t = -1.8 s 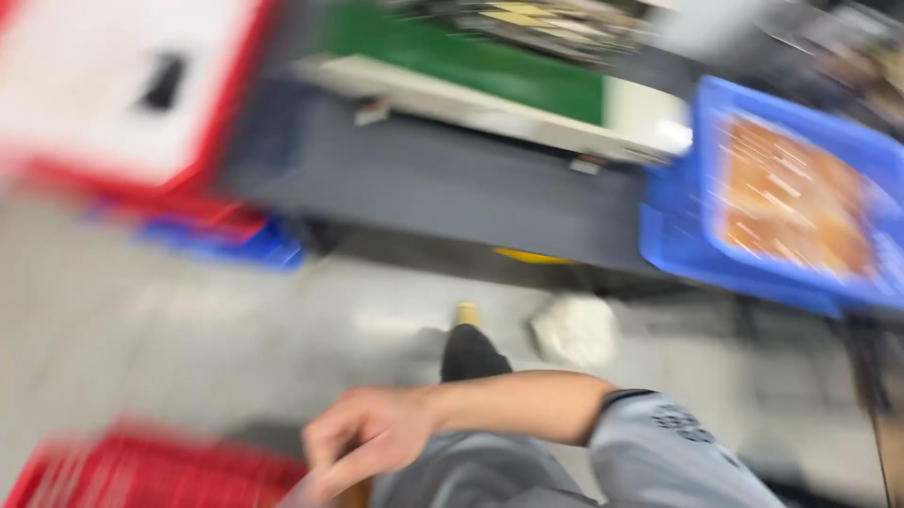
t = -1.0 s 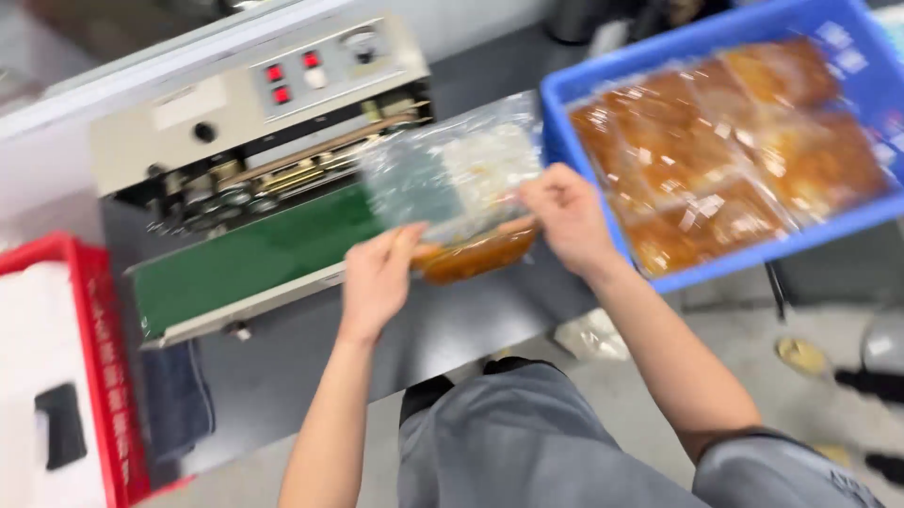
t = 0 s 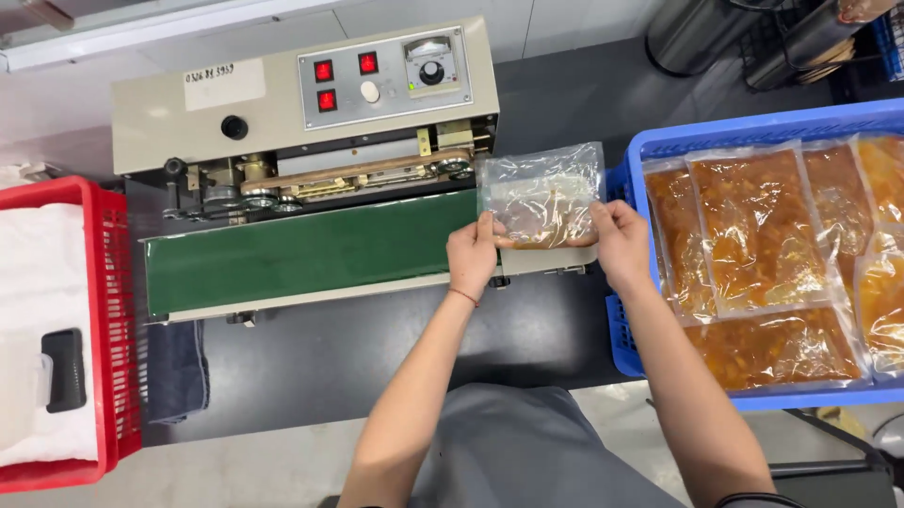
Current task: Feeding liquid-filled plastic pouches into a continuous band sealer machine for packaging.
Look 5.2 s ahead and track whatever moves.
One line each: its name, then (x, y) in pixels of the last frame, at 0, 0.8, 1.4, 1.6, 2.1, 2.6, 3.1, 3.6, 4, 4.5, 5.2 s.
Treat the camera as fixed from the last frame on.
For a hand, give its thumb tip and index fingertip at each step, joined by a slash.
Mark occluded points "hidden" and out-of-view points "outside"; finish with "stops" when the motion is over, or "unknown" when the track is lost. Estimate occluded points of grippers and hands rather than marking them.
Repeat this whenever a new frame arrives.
clear pouch of orange sauce: (541, 200) (514, 202) (487, 203) (477, 205) (454, 209) (431, 214) (406, 228) (253, 281) (387, 219) (372, 221) (335, 225)
left hand: (489, 215)/(506, 231) (460, 209)/(481, 226) (436, 213)/(459, 229) (425, 213)/(448, 230) (399, 216)/(425, 233) (380, 221)/(402, 230) (346, 243)/(361, 250) unknown
right hand: (595, 204)/(589, 222) (568, 200)/(557, 218) (542, 200)/(531, 215) (536, 202)/(528, 218) (510, 204)/(503, 222) (482, 207)/(473, 226) (451, 224)/(451, 232) (270, 247)/(283, 260) (449, 213)/(442, 216) (425, 204)/(418, 219) (386, 212)/(380, 228)

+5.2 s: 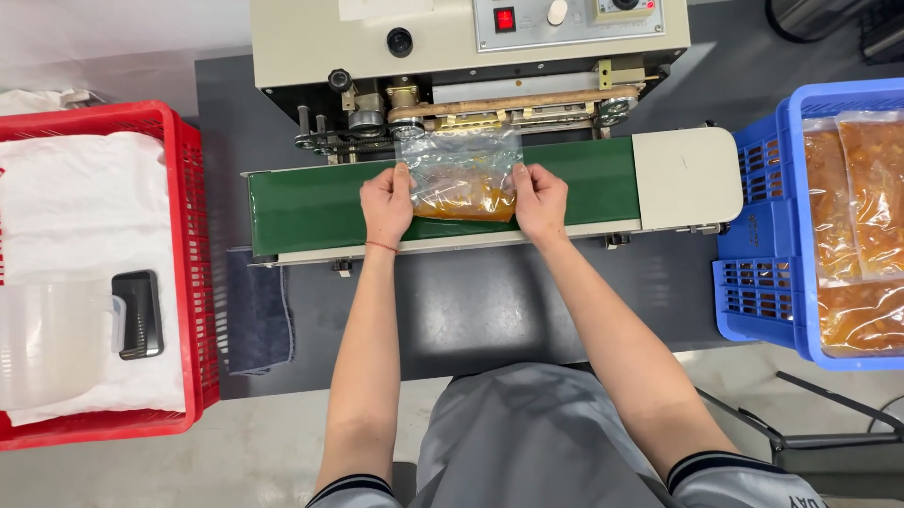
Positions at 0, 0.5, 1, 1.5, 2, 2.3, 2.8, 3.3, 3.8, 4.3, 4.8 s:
clear pouch of orange sauce: (460, 178) (442, 181) (422, 185) (404, 187) (380, 186) (367, 186) (347, 186) (315, 196) (433, 273) (564, 352) (534, 303)
left hand: (403, 168)/(416, 188) (381, 171)/(396, 193) (362, 174)/(378, 195) (343, 174)/(359, 195) (323, 177)/(339, 195) (309, 176)/(326, 196) (285, 178)/(303, 199) (267, 223)/(280, 228) (386, 282)/(404, 285) (533, 347)/(531, 334) (501, 370)/(505, 383)
right hand: (518, 167)/(508, 184) (499, 172)/(490, 190) (482, 172)/(472, 189) (463, 172)/(454, 191) (439, 173)/(431, 195) (425, 175)/(420, 196) (406, 181)/(405, 201) (367, 206)/(367, 207) (486, 256)/(482, 258) (594, 358)/(586, 344) (569, 364)/(557, 375)

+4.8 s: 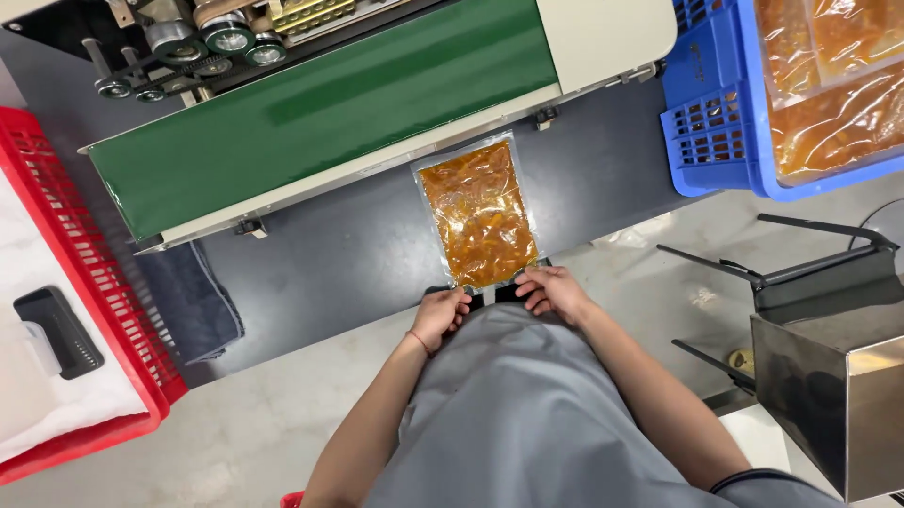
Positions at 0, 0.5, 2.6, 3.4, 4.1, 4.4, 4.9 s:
clear pouch of orange sauce: (479, 214) (596, 270) hidden hidden hidden hidden hidden
left hand: (462, 290)/(469, 301) (474, 273)/(468, 331) (498, 447)/(497, 432) outside outside outside outside
right hand: (526, 267)/(517, 281) (639, 260)/(600, 300) (512, 233)/(487, 210) (491, 333)/(471, 299) outside outside outside/(609, 503)

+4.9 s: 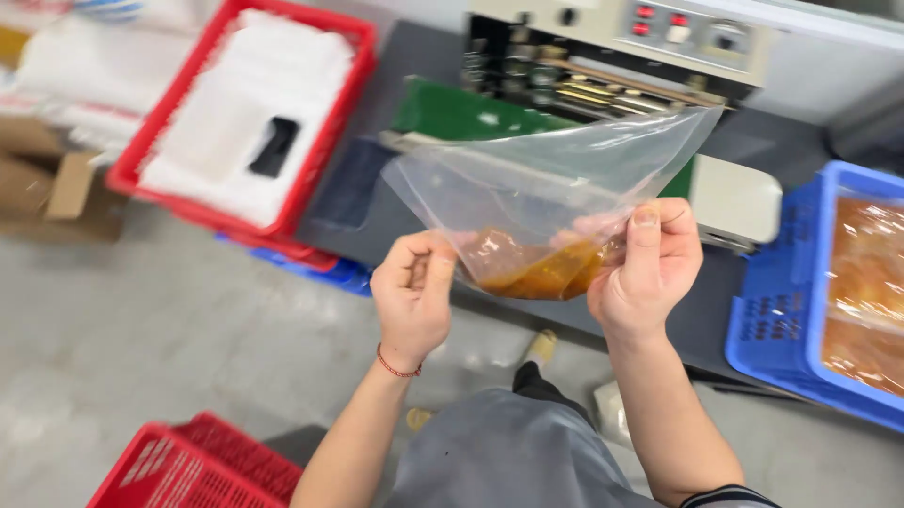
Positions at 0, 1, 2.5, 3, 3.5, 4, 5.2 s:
clear pouch of orange sauce: (544, 214) (827, 106) (725, 137) (703, 136) (682, 137) (667, 132) (611, 132)
left hand: (450, 244)/(458, 246) (716, 145)/(707, 155) (636, 162)/(637, 173) (617, 157)/(618, 168) (600, 155)/(601, 165) (583, 152)/(584, 162) (555, 150)/(545, 166)
right hand: (645, 200)/(634, 223) (834, 178)/(825, 181) (745, 186)/(733, 187) (728, 177)/(715, 179) (706, 176)/(695, 180) (694, 165)/(683, 170) (643, 163)/(631, 173)

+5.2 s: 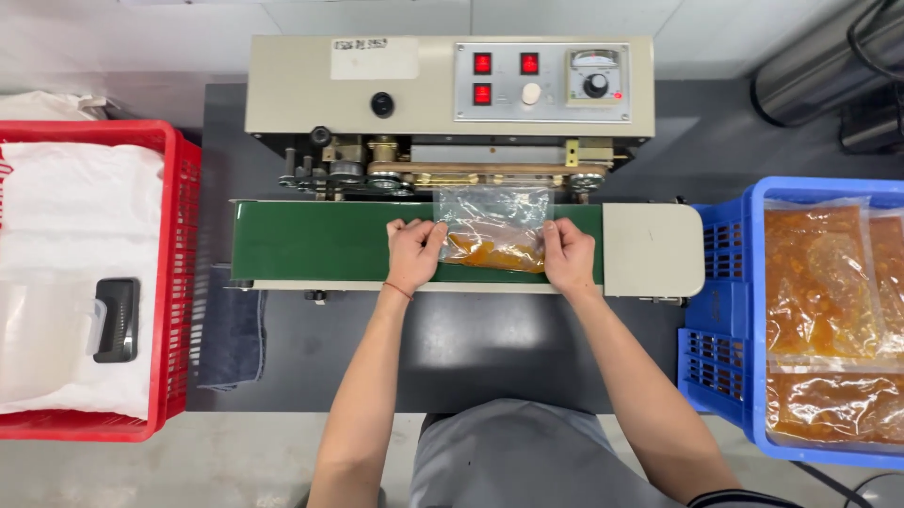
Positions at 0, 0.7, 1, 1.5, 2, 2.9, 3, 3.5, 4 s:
clear pouch of orange sauce: (492, 229) (465, 225) (454, 226) (434, 225) (411, 227) (378, 226) (376, 226) (356, 221) (337, 221)
left hand: (445, 227)/(440, 248) (416, 223)/(414, 244) (405, 222)/(404, 244) (384, 220)/(382, 244) (363, 221)/(363, 244) (328, 219)/(328, 244) (324, 218)/(325, 244) (305, 220)/(304, 243) (286, 221)/(286, 247)
right hand: (546, 224)/(537, 238) (524, 223)/(515, 237) (513, 222)/(504, 236) (491, 222)/(483, 237) (470, 222)/(464, 237) (436, 222)/(434, 240) (433, 222)/(431, 239) (411, 222)/(412, 239) (390, 223)/(390, 240)

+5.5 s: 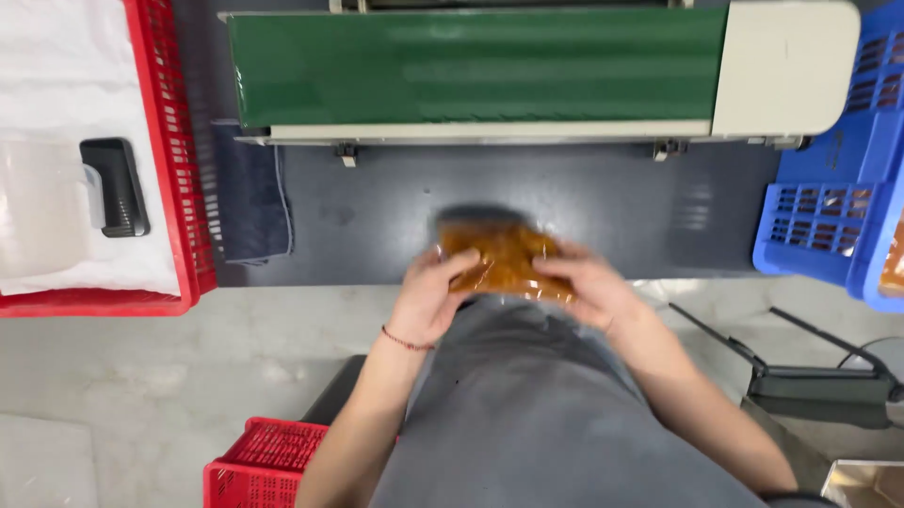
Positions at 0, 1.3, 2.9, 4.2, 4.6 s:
clear pouch of orange sauce: (501, 261) (481, 215) outside hidden hidden
left hand: (480, 255)/(475, 247) (449, 263)/(435, 272) (894, 187)/(885, 190) (417, 500)/(424, 495) outside
right hand: (528, 263)/(526, 246) (518, 243)/(536, 261) outside (575, 296)/(598, 264) (439, 416)/(430, 383)

